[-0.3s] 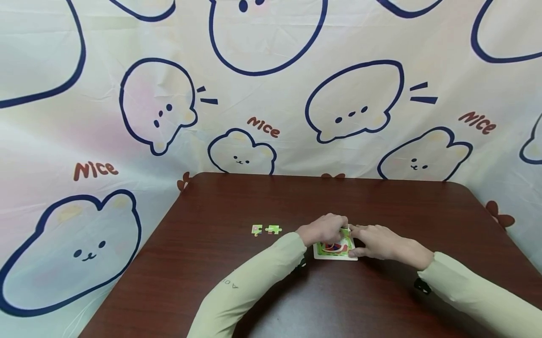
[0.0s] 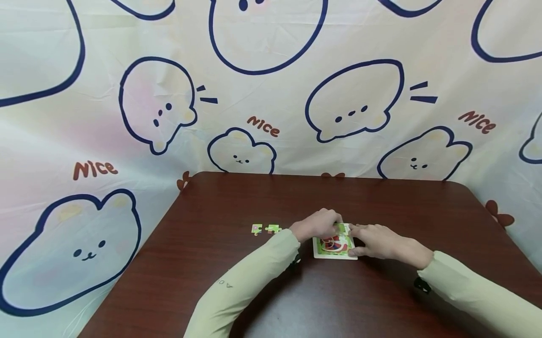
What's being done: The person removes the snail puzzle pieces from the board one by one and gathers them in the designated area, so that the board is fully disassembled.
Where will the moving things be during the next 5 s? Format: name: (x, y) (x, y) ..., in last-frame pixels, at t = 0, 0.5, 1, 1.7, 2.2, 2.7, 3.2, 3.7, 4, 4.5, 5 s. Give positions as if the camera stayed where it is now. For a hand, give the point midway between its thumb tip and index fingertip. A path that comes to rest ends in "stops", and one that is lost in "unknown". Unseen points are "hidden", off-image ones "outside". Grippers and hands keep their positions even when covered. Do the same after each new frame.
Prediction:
green corner puzzle piece: (340, 228) (333, 228) (316, 226) (293, 228) stops
left hand: (335, 228) (330, 225) (312, 220) (291, 224) (287, 226) (287, 227) (290, 226) (295, 218) (302, 222) (313, 238) (316, 241)

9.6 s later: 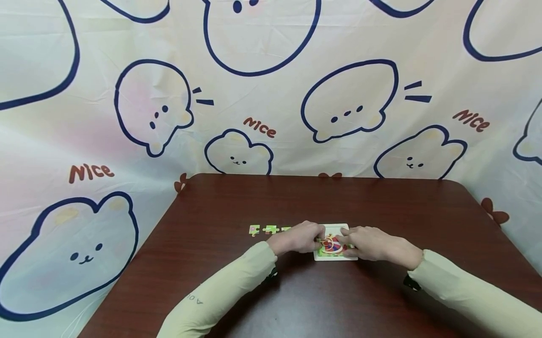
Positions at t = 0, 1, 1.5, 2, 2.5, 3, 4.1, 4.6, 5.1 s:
green and red edge puzzle piece: (324, 240) (288, 226) (269, 232) (254, 243) stops
left hand: (315, 243) (281, 227) (262, 233) (246, 240) (246, 244) (248, 241) (293, 223) (316, 229) (325, 234)

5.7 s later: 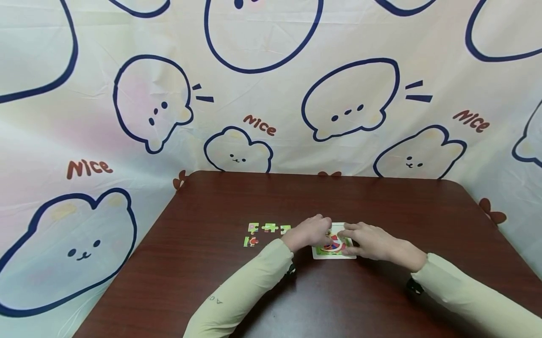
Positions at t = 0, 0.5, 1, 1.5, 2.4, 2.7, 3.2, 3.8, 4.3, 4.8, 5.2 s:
red and purple center puzzle piece: (333, 239) (333, 240) (333, 240) (333, 239) (332, 237) (327, 233) (306, 232) (283, 238) (271, 242) stops
left hand: (324, 238) (325, 239) (326, 237) (325, 234) (325, 231) (321, 229) (303, 225) (281, 230) (268, 234) stops

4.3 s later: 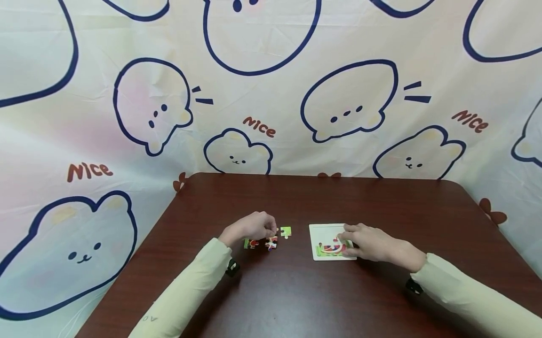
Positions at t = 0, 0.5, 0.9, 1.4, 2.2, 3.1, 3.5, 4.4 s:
left hand: (268, 235) (267, 237) (267, 238) (274, 233) (315, 236) (333, 241) stops

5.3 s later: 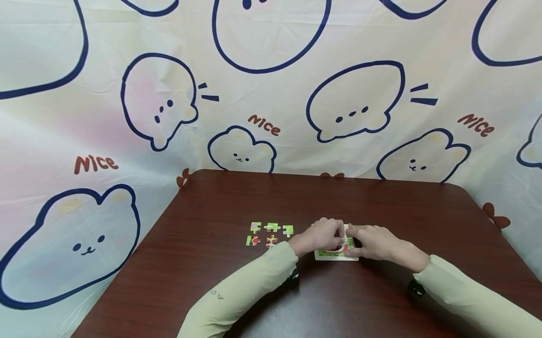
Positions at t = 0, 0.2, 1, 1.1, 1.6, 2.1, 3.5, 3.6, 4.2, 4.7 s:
green and white edge puzzle piece: (346, 241) (345, 241) (345, 239) (345, 239) (345, 239) (326, 232) (287, 243) stops
left hand: (337, 240) (336, 241) (335, 242) (335, 242) (333, 240) (315, 229) (278, 238) (277, 238) (280, 237) (300, 232)

